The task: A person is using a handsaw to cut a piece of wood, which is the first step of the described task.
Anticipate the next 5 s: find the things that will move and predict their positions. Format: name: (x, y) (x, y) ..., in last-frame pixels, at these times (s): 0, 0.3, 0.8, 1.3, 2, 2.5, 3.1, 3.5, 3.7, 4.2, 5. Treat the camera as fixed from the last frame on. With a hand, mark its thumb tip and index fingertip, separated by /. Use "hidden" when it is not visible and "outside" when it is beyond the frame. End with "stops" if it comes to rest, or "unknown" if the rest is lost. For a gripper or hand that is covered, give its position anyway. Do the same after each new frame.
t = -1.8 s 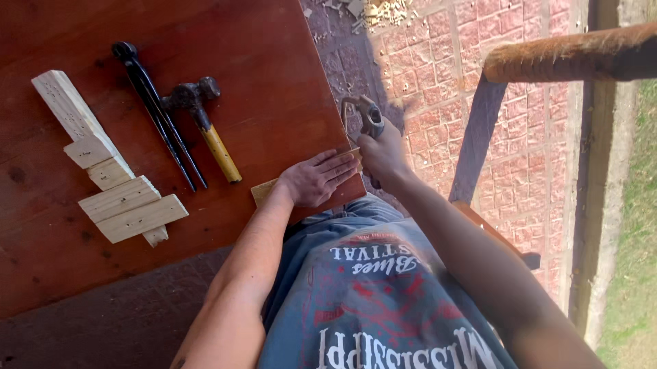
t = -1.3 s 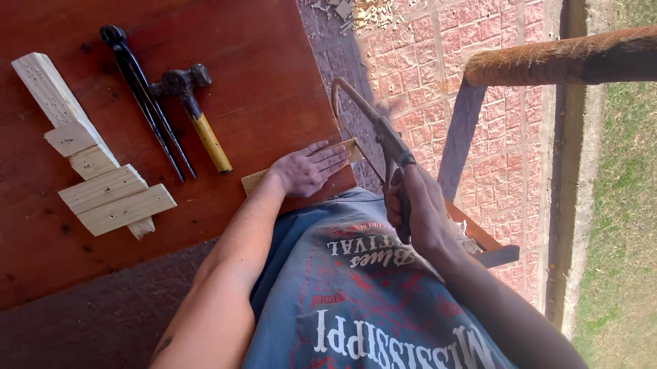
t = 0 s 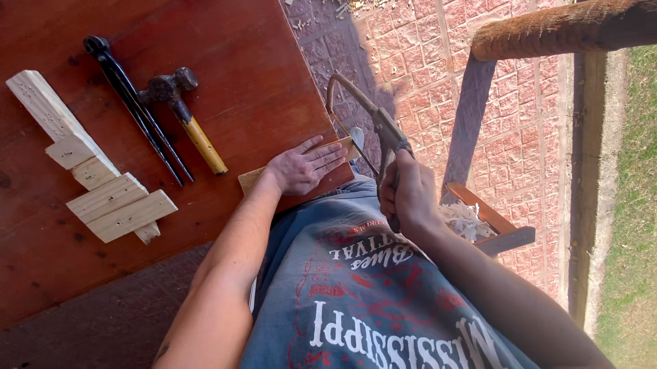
metal-framed hacksaw: (384, 128) (358, 106) (355, 109) (354, 112) (364, 88) (397, 165) (400, 172) (384, 150) (383, 154) (378, 131) (385, 157)
left hand: (322, 174)/(345, 158) (324, 174)/(345, 159) (324, 142)/(320, 116) (328, 129)/(316, 103) (330, 129)/(316, 101) (327, 118)/(309, 91) (334, 116)/(314, 90) stops
right hand: (399, 150)/(387, 182) (365, 125)/(359, 153) (364, 123)/(357, 151) (363, 126)/(358, 153) (381, 92)/(372, 129) (414, 206)/(398, 226) (421, 224)/(406, 244) (400, 187)/(388, 208) (395, 196)/(385, 218) (392, 166)/(382, 190) (402, 195)/(391, 221)

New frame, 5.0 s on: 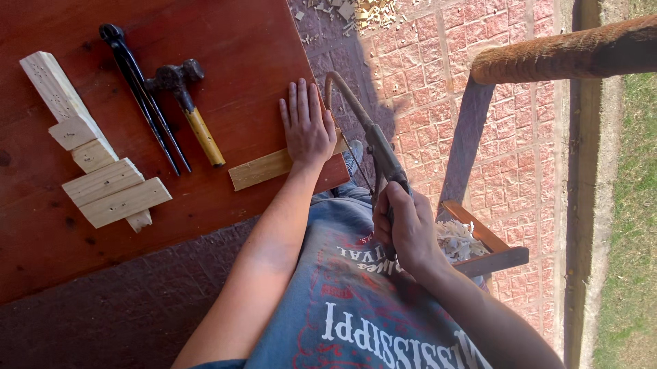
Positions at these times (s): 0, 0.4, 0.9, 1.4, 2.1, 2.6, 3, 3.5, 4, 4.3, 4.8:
metal-framed hacksaw: (377, 146) (345, 95) (371, 125) (380, 130) (349, 105) (387, 138) (405, 150) (346, 103) (373, 146) (354, 120) (350, 110)
right hand: (391, 183)/(380, 210) (346, 108)/(344, 132) (378, 150)/(371, 178) (394, 162)/(382, 195) (353, 120)/(347, 146) (403, 165)/(386, 198) (427, 191)/(423, 228) (346, 118)/(346, 148) (381, 182)/(380, 213) (361, 151)/(365, 184) (351, 129)/(358, 154)

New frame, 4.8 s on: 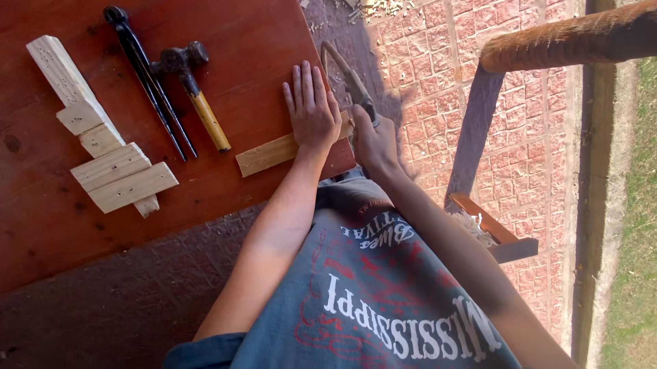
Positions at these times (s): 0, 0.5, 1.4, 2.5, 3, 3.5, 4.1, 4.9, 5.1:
metal-framed hacksaw: (355, 88) (389, 123) (381, 120) (349, 86) (367, 93) (376, 103) (359, 87) (352, 87) (372, 106)
right hand: (356, 108)/(363, 133) (396, 176)/(399, 189) (384, 165)/(390, 191) (351, 116)/(356, 123) (368, 129)/(374, 143) (376, 144)/(375, 164) (359, 122)/(360, 126) (350, 119)/(358, 126) (368, 148)/(379, 166)

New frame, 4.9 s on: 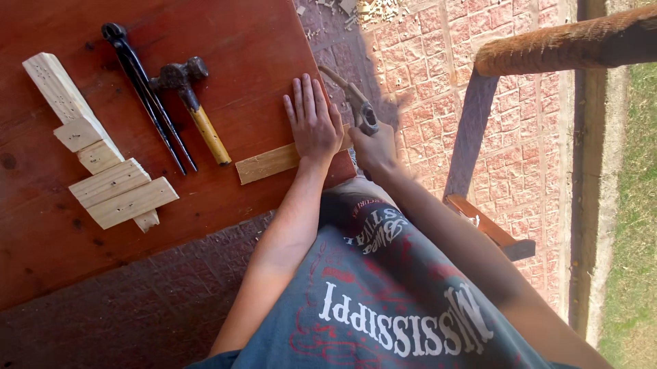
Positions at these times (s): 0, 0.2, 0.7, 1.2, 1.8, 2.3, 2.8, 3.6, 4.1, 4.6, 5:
metal-framed hacksaw: (357, 103) (379, 123) (362, 103) (393, 127) (370, 117) (366, 114) (402, 152) (399, 147) (356, 103) (398, 139) (378, 132)
thin flat wooden strip: (294, 156) (296, 158) (296, 155) (297, 156) (299, 158) (297, 158) (297, 155) (298, 154) (300, 161) (299, 160) (302, 168)
right hand: (355, 133)/(364, 140) (375, 164)/(387, 182) (360, 136)/(367, 144) (388, 173)/(407, 194) (367, 159)/(378, 171) (364, 161)/(375, 173) (396, 208)/(399, 231) (401, 202)/(409, 218) (359, 143)/(361, 152) (394, 194)/(399, 207) (379, 197)/(384, 210)

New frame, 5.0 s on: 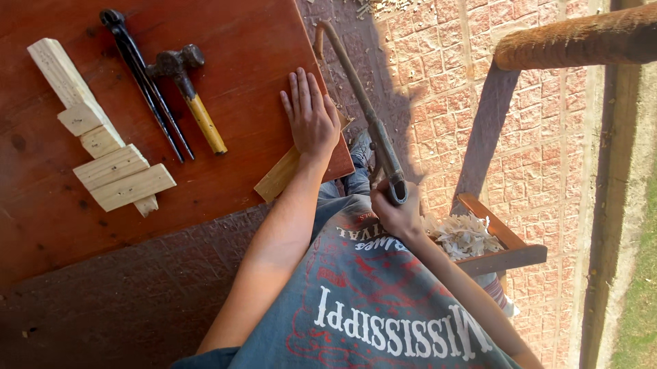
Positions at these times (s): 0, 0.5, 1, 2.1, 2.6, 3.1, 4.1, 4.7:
metal-framed hacksaw: (374, 125) (383, 131) (376, 131) (359, 111) (370, 131) (371, 132) (352, 99) (389, 162)
left hand: (326, 95)/(311, 73) (336, 97)/(310, 72) (349, 101)/(316, 70) (348, 113)/(312, 71) (345, 118)/(310, 72) (343, 107)/(309, 72) (342, 113)/(308, 70) (346, 104)/(311, 72)
right hand: (372, 193)/(376, 207) (388, 199)/(390, 209) (382, 201)/(383, 208) (358, 171)/(359, 177) (373, 198)/(371, 210) (380, 201)/(385, 213) (359, 157)/(360, 163) (399, 228)/(408, 244)

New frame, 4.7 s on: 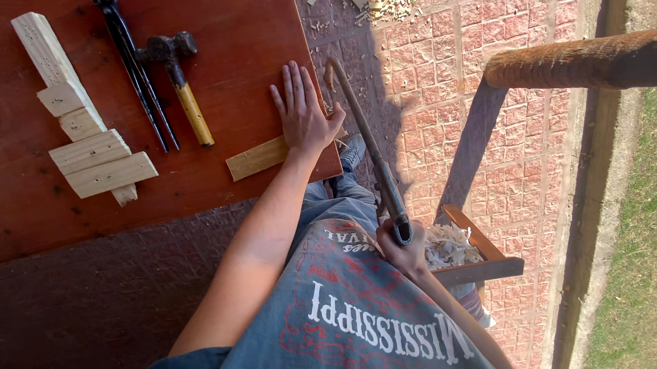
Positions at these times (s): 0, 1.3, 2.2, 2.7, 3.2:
metal-framed hacksaw: (377, 162) (364, 129) (405, 136) (410, 149) (280, 96)
thin flat wooden strip: (283, 150) (283, 147) (282, 153) (262, 160) (259, 165)
left hand: (337, 103)/(304, 67) (339, 95)/(303, 69) (345, 107)/(311, 74) (332, 127)/(299, 91) (268, 139)/(248, 121)
right hand: (383, 229)/(391, 245) (360, 193)/(359, 202) (395, 200)/(395, 206) (399, 217)/(403, 228) (316, 166)/(330, 165)

